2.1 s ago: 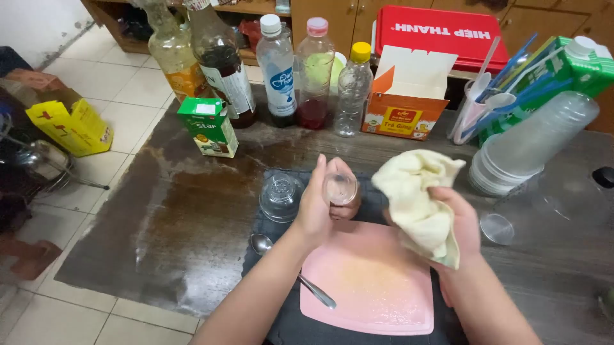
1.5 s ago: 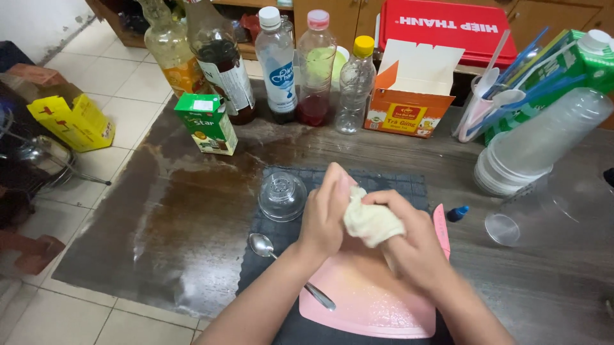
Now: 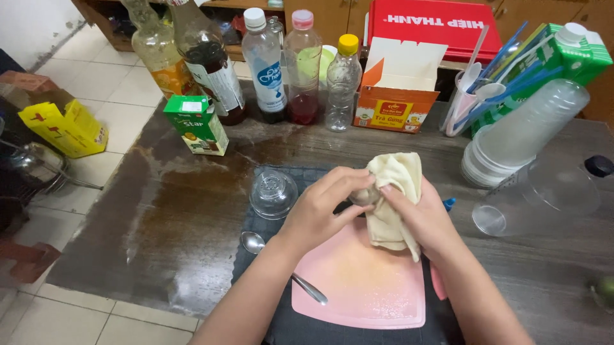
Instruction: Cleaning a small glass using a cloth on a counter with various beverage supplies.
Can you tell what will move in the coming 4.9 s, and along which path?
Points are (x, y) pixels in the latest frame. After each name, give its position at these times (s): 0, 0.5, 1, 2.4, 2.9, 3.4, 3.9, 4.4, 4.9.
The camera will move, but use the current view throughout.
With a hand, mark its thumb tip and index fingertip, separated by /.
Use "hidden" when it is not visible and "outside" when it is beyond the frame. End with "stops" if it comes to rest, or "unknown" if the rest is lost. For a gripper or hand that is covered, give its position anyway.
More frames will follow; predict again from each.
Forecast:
pale yellow cloth: (394, 199) (400, 195) (391, 187) (399, 197) (396, 204) (397, 203) (394, 199) (392, 200) (396, 205)
small clear glass: (364, 194) (371, 181) (362, 177) (364, 180) (359, 191) (361, 175) (360, 179) (360, 186) (360, 192)
left hand: (369, 207)/(374, 181) (373, 203)/(358, 154) (365, 190)/(358, 164) (367, 195)/(360, 162) (353, 177)/(367, 170) (360, 181)/(359, 156) (367, 195)/(359, 176) (364, 200)/(370, 166) (369, 213)/(372, 165)
right hand: (385, 190)/(386, 171) (394, 180)/(394, 168) (382, 205)/(384, 171) (396, 196)/(405, 167) (398, 195)/(399, 172) (399, 188)/(393, 174) (392, 192)/(395, 173) (386, 192)/(393, 163) (385, 194)/(389, 168)

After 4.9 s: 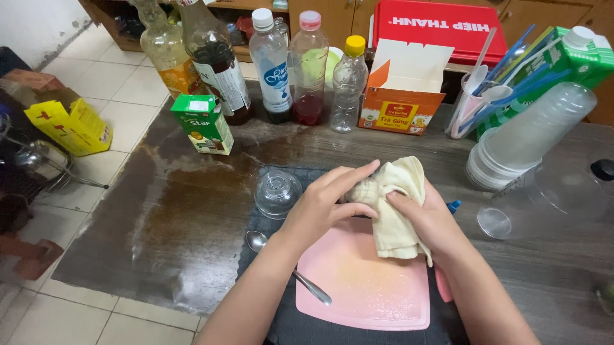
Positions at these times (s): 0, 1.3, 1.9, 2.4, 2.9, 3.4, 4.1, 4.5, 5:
pale yellow cloth: (399, 206) (383, 207) (397, 195) (429, 192) (417, 192) (402, 190) (387, 200) (427, 182) (360, 209)
small clear glass: (364, 193) (350, 207) (361, 192) (352, 185) (342, 188) (341, 181) (351, 185) (351, 177) (356, 183)
left hand: (373, 213)/(376, 165) (354, 176)/(344, 219) (365, 181)/(365, 183) (368, 202)/(351, 169) (369, 200)/(363, 182) (326, 158)/(355, 181) (331, 171)/(358, 183) (375, 196)/(344, 172) (339, 164)/(350, 181)
right hand: (389, 195)/(393, 169) (373, 223)/(375, 188) (380, 213)/(391, 178) (438, 171)/(440, 158) (430, 176)/(429, 158) (413, 197)/(420, 169) (394, 201)/(400, 173) (426, 182)/(448, 154) (354, 231)/(356, 196)

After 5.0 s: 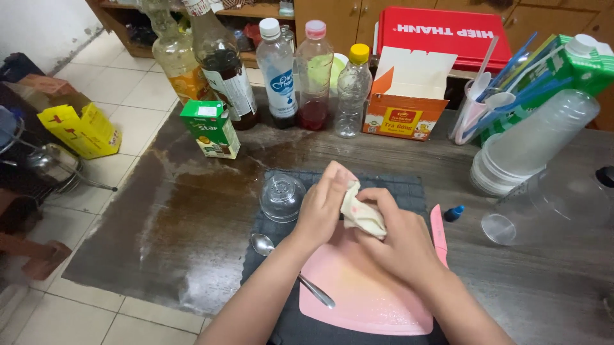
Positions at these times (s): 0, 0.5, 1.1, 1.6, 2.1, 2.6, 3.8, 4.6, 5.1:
pale yellow cloth: (363, 213) (401, 214) (391, 199) (399, 208) (383, 202) (397, 212) (378, 200) (383, 223) (402, 209)
small clear glass: (358, 186) (363, 192) (356, 185) (366, 178) (352, 185) (361, 173) (345, 195) (351, 185) (365, 181)
left hand: (342, 168)/(353, 184) (375, 213)/(361, 179) (332, 161)/(355, 171) (357, 179)/(370, 157) (345, 166)/(355, 171) (353, 174)/(366, 150) (348, 167)/(347, 206) (361, 181)/(365, 182) (375, 191)/(380, 155)
right hand: (356, 234)/(358, 199) (385, 216)/(390, 189) (377, 216)/(386, 183) (401, 201)/(399, 187) (376, 217)/(383, 181) (405, 201)/(396, 185) (385, 208)/(381, 186) (372, 215)/(366, 202) (400, 189)/(379, 189)

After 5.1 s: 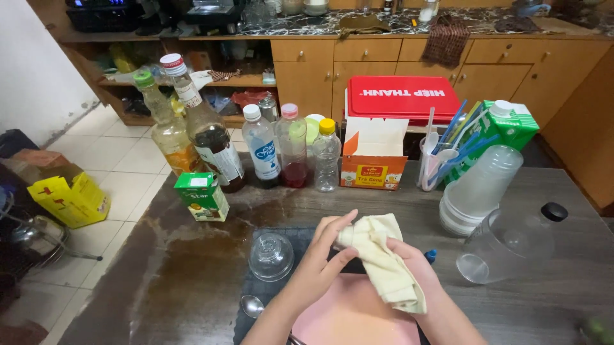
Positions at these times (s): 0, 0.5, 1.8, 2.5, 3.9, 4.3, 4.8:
pale yellow cloth: (385, 259) (371, 251) (376, 250) (367, 268) (366, 263) (363, 272) (364, 280)
small clear glass: (346, 237) hidden (346, 252) (347, 265) (348, 246) (347, 252) (352, 261)
left hand: (353, 247)/(355, 214) (348, 239)/(351, 235) (364, 263)/(358, 239) (355, 281)/(366, 242) (349, 258)/(351, 231) (366, 261)/(353, 240) (376, 275)/(355, 248)
right hand: (381, 240)/(362, 241) (368, 257)/(363, 225) (370, 262)/(377, 230) (367, 272)/(353, 262) (355, 253)/(342, 233) (366, 247)/(352, 257) (362, 243)/(348, 254)

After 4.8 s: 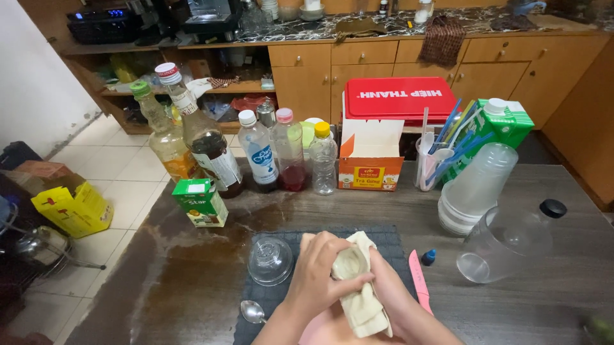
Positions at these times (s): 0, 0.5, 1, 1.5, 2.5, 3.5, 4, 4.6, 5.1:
pale yellow cloth: (361, 283) (364, 274) (376, 265) (361, 255) (364, 255) (372, 341) outside (372, 301) (380, 279)
small clear glass: (348, 264) (345, 266) (332, 257) (339, 262) (338, 270) (346, 247) (370, 261) hidden hidden
clear dome-shaped shaker lid: (270, 261) (270, 261) (270, 261) (270, 261) (270, 261) (270, 261) (270, 261) (270, 261) (238, 262)
left hand: (372, 277)/(350, 250) (370, 275)/(327, 267) (342, 274)/(342, 260) (358, 277)/(355, 254) (365, 286)/(341, 271) (353, 259)/(350, 234) (368, 278)/(354, 269) (299, 230)/(290, 204) (263, 270)/(219, 228)
right hand: (358, 246)/(344, 257) (358, 260)/(353, 262) (375, 256)/(361, 240) (359, 275)/(359, 236) (362, 273)/(362, 238) outside/(342, 341) outside (361, 295)/(343, 274) (373, 257)/(363, 250)

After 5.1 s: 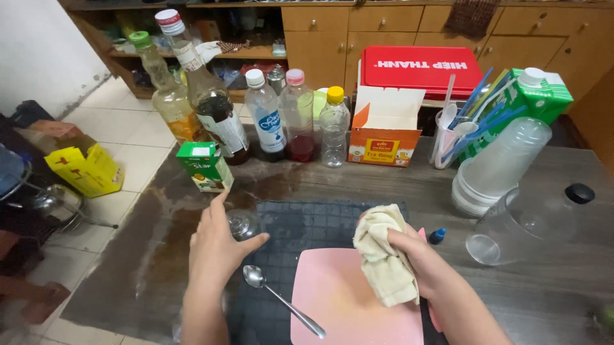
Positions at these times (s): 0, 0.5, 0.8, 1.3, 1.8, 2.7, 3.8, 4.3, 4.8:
pale yellow cloth: (385, 253) (405, 224) (422, 201) (360, 207) (377, 213) (380, 220) (363, 227) (369, 219) (383, 210)
clear dome-shaped shaker lid: (242, 226) (311, 187) (349, 218) (348, 218) (355, 220) (354, 222) (346, 227) (358, 232) (354, 216)
left hand: (266, 236)/(223, 192) (284, 164)/(317, 175) (334, 191)/(355, 215) (351, 207)/(349, 207) (371, 251)/(362, 193) (368, 232)/(357, 201) (345, 201)/(356, 226) (351, 207)/(363, 210) (347, 214)/(352, 200)
right hand: (379, 230)/(369, 223) (427, 207)/(405, 182) (449, 216)/(436, 174) (369, 228)/(370, 204) (377, 218)/(367, 201) (387, 225)/(385, 219) (369, 246)/(369, 230) (383, 230)/(388, 202) (399, 228)/(399, 196)

